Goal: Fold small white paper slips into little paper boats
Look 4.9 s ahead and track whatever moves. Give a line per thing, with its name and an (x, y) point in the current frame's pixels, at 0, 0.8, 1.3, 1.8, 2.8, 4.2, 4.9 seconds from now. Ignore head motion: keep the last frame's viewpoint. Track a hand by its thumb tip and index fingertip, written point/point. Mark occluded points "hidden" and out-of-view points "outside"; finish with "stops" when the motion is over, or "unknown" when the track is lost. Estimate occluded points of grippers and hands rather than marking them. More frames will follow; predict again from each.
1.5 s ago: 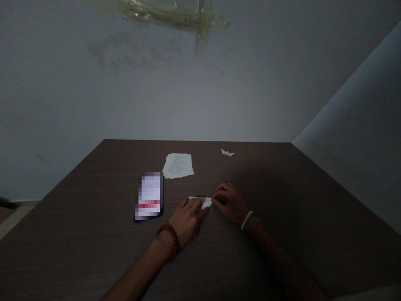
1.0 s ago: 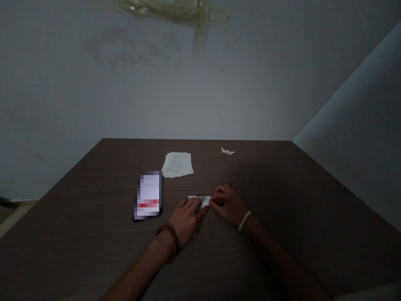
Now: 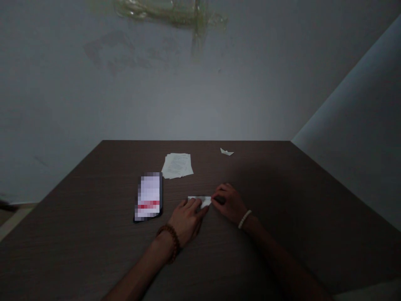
left hand: (200, 218)/(208, 209) (199, 218)/(205, 213) (199, 218)/(207, 212) (199, 217)/(206, 212) (191, 203)/(199, 197) (191, 210)/(203, 204) (195, 210)/(194, 214)
right hand: (213, 199)/(213, 200) (209, 204)/(210, 204) (208, 205)/(210, 204) (212, 200)/(212, 201) (209, 203)/(209, 199) (207, 204)/(204, 204) (208, 207)/(206, 206)

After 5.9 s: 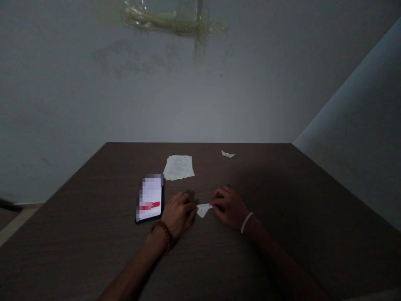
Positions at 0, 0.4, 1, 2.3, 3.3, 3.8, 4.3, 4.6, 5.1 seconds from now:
folded white paper slip: (202, 209) (202, 208) (202, 210) (205, 202) (202, 202) (201, 199) (200, 199) (200, 204) (199, 205)
left hand: (196, 208)/(196, 210) (195, 208)/(193, 208) (195, 208)/(195, 207) (195, 207)/(198, 208) (194, 206)/(196, 207) (189, 200)/(191, 198) (191, 199)/(191, 196) (189, 203)/(192, 201) (189, 205)/(193, 203)
right hand: (214, 206)/(211, 206) (210, 207)/(209, 203) (207, 206)/(208, 206) (216, 199)/(215, 201) (212, 203)/(208, 205) (214, 200)/(210, 202) (212, 203)/(208, 203) (210, 210)/(209, 212) (205, 213)/(199, 209)

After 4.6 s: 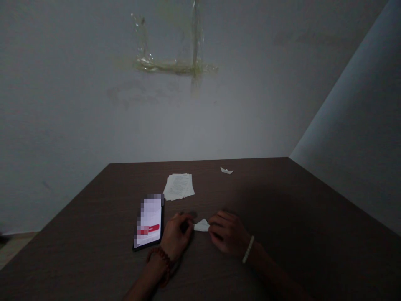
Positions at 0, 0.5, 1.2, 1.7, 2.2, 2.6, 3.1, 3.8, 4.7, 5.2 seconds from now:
left hand: (190, 225)/(193, 222) (190, 227)/(195, 225) (192, 230)/(194, 236) (189, 240)/(198, 236) (189, 238)/(196, 226) (189, 237)/(196, 227) (187, 241)/(196, 233) (190, 240)/(195, 237) (189, 241)/(195, 236) (189, 243)/(195, 233)
right hand: (212, 233)/(210, 235) (207, 236)/(200, 231) (205, 234)/(200, 231) (204, 232)/(200, 230) (203, 233)/(197, 227) (204, 232)/(197, 228) (200, 228)/(199, 228) (197, 227)/(200, 228) stops

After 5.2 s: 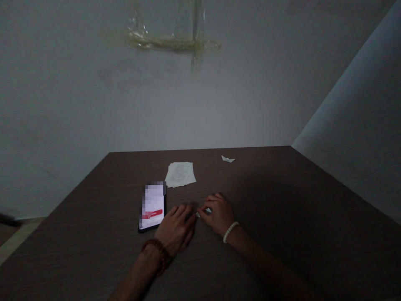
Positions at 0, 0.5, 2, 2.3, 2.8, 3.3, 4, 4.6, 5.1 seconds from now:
left hand: (191, 226)/(197, 217) (192, 225)/(196, 218) (192, 221)/(200, 218) (197, 220)/(200, 217) (196, 220)/(198, 218) (191, 218)/(195, 220) (192, 218)/(195, 223) (190, 217)/(194, 220) (188, 217)/(194, 218)
right hand: (199, 209)/(201, 212) (207, 210)/(205, 206) (209, 221)/(203, 214) (206, 220)/(201, 214) (204, 215)/(202, 216) (203, 216)/(205, 216) (205, 217)/(202, 218) (204, 223)/(202, 223) (206, 226)/(195, 224)

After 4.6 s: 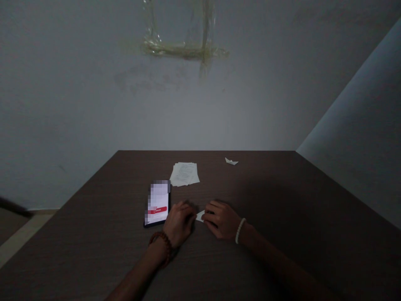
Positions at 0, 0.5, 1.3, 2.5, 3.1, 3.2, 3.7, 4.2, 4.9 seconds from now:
left hand: (192, 216)/(196, 218) (191, 215)/(196, 217) (186, 220)/(189, 222) (184, 220)/(186, 222) (183, 220)/(186, 222) (183, 220)/(186, 222) (189, 219)/(193, 215) (193, 222)/(200, 218) (193, 217)/(193, 219)
right hand: (206, 223)/(204, 222) (208, 225)/(197, 223) (207, 226)/(196, 221) (208, 228)/(194, 219) (207, 229)/(193, 219) (208, 228)/(193, 219) (215, 214)/(212, 208) (210, 221)/(209, 216) (209, 217)/(207, 212)

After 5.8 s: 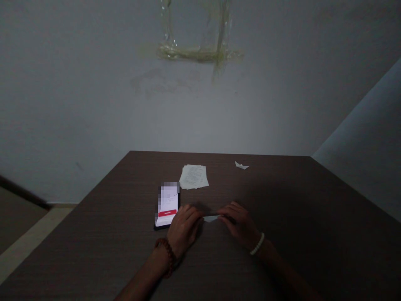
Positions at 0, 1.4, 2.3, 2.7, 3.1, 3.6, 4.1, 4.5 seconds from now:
left hand: (201, 218)/(204, 219) (201, 214)/(201, 216) (200, 215)/(203, 215) (204, 218)/(205, 211) (204, 221)/(209, 214) (203, 222)/(211, 218) (199, 228)/(213, 220) (200, 230)/(212, 223)
right hand: (221, 216)/(218, 217) (216, 219)/(216, 219) (216, 220)/(210, 212) (216, 222)/(209, 215) (215, 219)/(212, 218) (216, 218)/(212, 218) stops

